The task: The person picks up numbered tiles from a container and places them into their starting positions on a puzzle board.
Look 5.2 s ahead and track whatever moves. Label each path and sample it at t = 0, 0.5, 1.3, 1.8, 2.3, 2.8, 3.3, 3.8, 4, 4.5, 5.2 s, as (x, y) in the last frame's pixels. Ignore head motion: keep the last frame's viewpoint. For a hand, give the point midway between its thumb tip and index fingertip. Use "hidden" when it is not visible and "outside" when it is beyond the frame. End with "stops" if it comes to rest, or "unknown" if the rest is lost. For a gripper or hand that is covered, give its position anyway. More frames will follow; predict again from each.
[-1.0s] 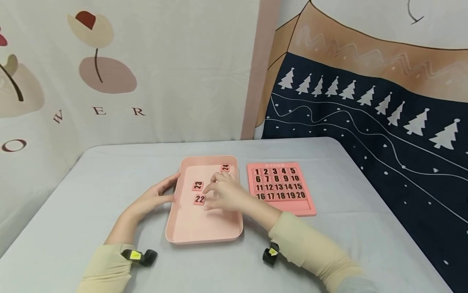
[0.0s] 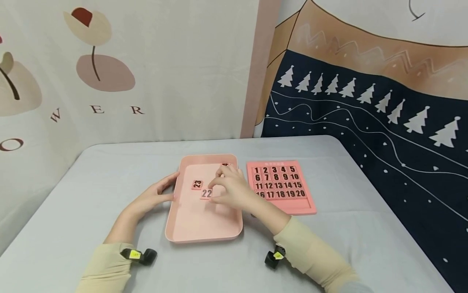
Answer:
pink number 22 tile: (207, 194) (240, 194) (274, 203) stops
pink number 23 tile: (197, 184) (197, 184) (197, 184) (197, 184) (197, 184) (197, 184) (197, 184) (197, 184) (197, 184) (197, 187) (207, 188)
right hand: (203, 195) (237, 197) (270, 206) (268, 205) (267, 205) (257, 197) (210, 186) (193, 185) (191, 185) (190, 188) (202, 188)

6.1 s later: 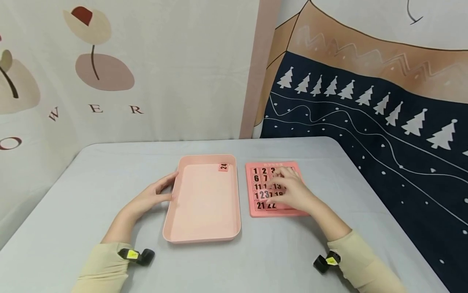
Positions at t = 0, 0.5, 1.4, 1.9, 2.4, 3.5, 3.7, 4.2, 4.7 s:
pink number 23 tile: (264, 195) (281, 201) (282, 204) stops
right hand: (260, 196) (277, 204) (279, 207) (268, 197) (228, 167) (219, 170) stops

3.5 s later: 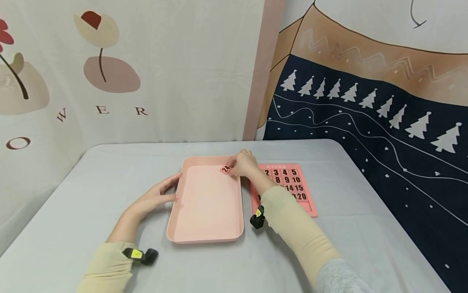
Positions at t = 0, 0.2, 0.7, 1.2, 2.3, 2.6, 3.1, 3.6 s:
pink number 24 tile: (226, 169) (225, 169) (226, 169) (225, 171) (261, 184) (278, 197) (295, 204) hidden
right hand: (222, 171) (222, 172) (219, 171) (220, 172) (257, 186) (273, 198) (291, 207) unknown

